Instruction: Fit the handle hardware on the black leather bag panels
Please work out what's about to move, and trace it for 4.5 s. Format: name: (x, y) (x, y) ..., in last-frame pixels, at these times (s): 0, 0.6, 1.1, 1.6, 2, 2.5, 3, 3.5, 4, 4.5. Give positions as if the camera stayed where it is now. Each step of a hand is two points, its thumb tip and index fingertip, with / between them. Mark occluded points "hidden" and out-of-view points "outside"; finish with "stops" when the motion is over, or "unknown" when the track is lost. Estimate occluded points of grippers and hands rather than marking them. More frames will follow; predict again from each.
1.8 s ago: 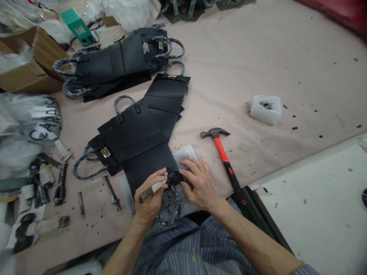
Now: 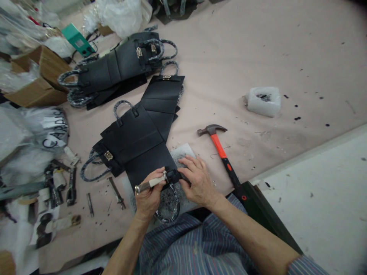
T-shaped metal punch with taped shank: (152, 183) (155, 184) (159, 179) (162, 185) (157, 190) (159, 184) (161, 183) (165, 180) (156, 187) (163, 180)
left hand: (164, 181)/(163, 176) (165, 179)/(164, 175) (167, 177)/(168, 175) (169, 180)/(171, 178) (167, 181)/(166, 178) (168, 179)/(168, 177) (168, 178)/(169, 176) (170, 178)/(172, 177) (166, 180)/(168, 179) (169, 179)/(172, 177)
right hand: (183, 181)/(177, 172) (183, 181)/(177, 172) (183, 182)/(177, 174) (182, 182)/(177, 175) (183, 182)/(177, 174) (183, 181)/(177, 173) (182, 181)/(177, 173) (182, 182)/(177, 174) (221, 166)/(222, 157) (215, 165)/(215, 167)

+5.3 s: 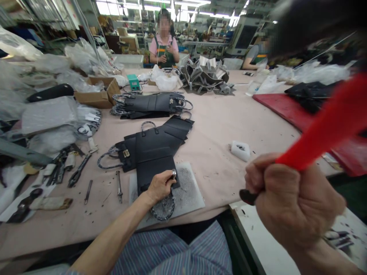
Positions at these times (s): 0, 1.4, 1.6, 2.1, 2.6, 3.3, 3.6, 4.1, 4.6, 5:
red and black claw hammer: (313, 141) (215, 181) stops
T-shaped metal punch with taped shank: (173, 175) (122, 164) (99, 177) (99, 185) stops
two-pronged metal punch: (119, 186) (119, 186) (119, 186) (119, 186) (119, 186) (119, 186) (119, 187) (115, 184) (137, 176) (140, 179)
left hand: (173, 181)/(176, 181) (129, 165)/(128, 171) (105, 182)/(100, 190) (153, 189)/(152, 188) (142, 193)/(151, 193) (127, 197)/(135, 190) (123, 186)/(117, 193) (120, 186)/(118, 183) (145, 181)/(142, 174) (151, 182)/(147, 179)
right hand: (245, 175)/(237, 181) (176, 187)/(175, 176) (177, 187)/(175, 177) (171, 184)/(170, 182) (174, 183)/(170, 185) (180, 189)/(173, 181) stops

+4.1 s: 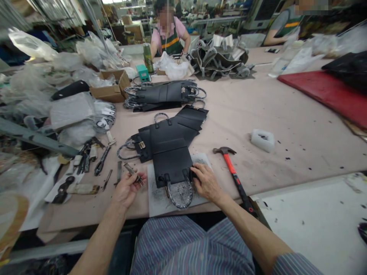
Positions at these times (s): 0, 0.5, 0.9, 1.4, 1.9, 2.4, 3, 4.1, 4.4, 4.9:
two-pronged metal punch: (134, 173) (154, 165) (158, 167) (160, 167) (159, 167) (161, 168) (162, 168) (167, 169) (172, 169) (170, 170)
left hand: (138, 175)/(137, 172) (162, 170)/(158, 163) (168, 171)/(164, 168) (169, 172)/(167, 171) (168, 172)/(165, 170) (170, 174)/(167, 171) (170, 173)/(167, 170) (173, 173)/(174, 171) stops
right hand: (196, 178)/(189, 169) (196, 178)/(190, 169) (196, 178)/(191, 169) (197, 178)/(190, 168) (196, 177)/(190, 167) (196, 177)/(190, 167) (197, 178)/(191, 168) (197, 178)/(191, 169) (200, 176)/(195, 168) (228, 178)/(229, 177)

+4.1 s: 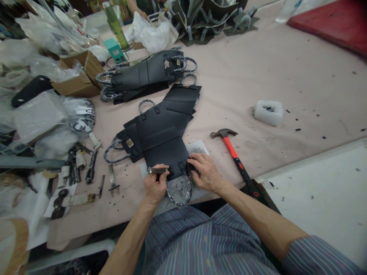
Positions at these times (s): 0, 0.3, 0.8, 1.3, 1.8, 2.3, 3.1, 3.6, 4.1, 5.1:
red and black claw hammer: (235, 155) (235, 155) (233, 157) (185, 181) (205, 165) (231, 153) (231, 153) (231, 153) (231, 153) (203, 142)
two-pronged metal punch: (157, 170) (163, 169) (163, 168) (165, 169) (166, 167) (164, 168) (150, 169) (157, 170) (165, 166) (169, 164)
right hand: (194, 171)/(186, 163) (197, 169)/(190, 161) (228, 165)/(230, 164) (197, 186)/(209, 193) (207, 178)/(219, 185) (206, 160)/(206, 148) (182, 172)/(178, 157) (182, 172)/(179, 157) (189, 166)/(186, 156) (212, 170)/(223, 180)

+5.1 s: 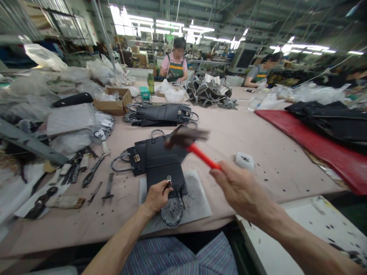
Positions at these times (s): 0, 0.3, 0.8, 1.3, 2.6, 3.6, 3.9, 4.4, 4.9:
red and black claw hammer: (206, 160) (205, 187) (221, 187) (221, 187) (221, 187) (221, 187) (221, 187) (221, 190) (209, 174)
two-pronged metal punch: (169, 182) (170, 186) (169, 183) (129, 174) (122, 194) stops
small thin metal punch: (95, 192) (95, 192) (95, 192) (95, 192) (113, 178) (163, 184) (167, 185) stops
left hand: (170, 188)/(172, 187) (171, 189)/(173, 187) (170, 188)/(172, 186) (139, 174)/(136, 178) (120, 175)/(117, 178) (166, 182)/(167, 182) (168, 184)/(171, 185) (169, 183)/(170, 185) (169, 186)/(172, 187)
right hand: (211, 173)/(215, 184) (205, 190)/(213, 200) (200, 185)/(199, 177) (178, 192)/(176, 179) (177, 192)/(175, 179) (177, 192)/(176, 179) (177, 191)/(176, 180) (221, 197)/(221, 194) (206, 182)/(208, 190)

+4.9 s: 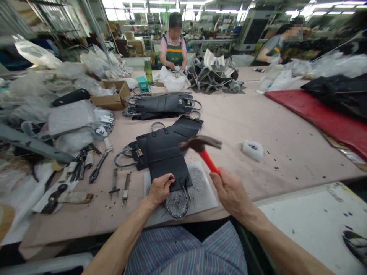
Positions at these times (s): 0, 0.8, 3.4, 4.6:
red and black claw hammer: (212, 167) (210, 176) hidden (220, 178)
black leather bag panel with handles: (165, 153) (165, 153) outside hidden
small thin metal punch: (171, 178) (170, 179) hidden (88, 193)
right hand: (209, 176)/(212, 184) (212, 181)/(218, 190) (130, 235)/(131, 219) (190, 183)/(189, 175)

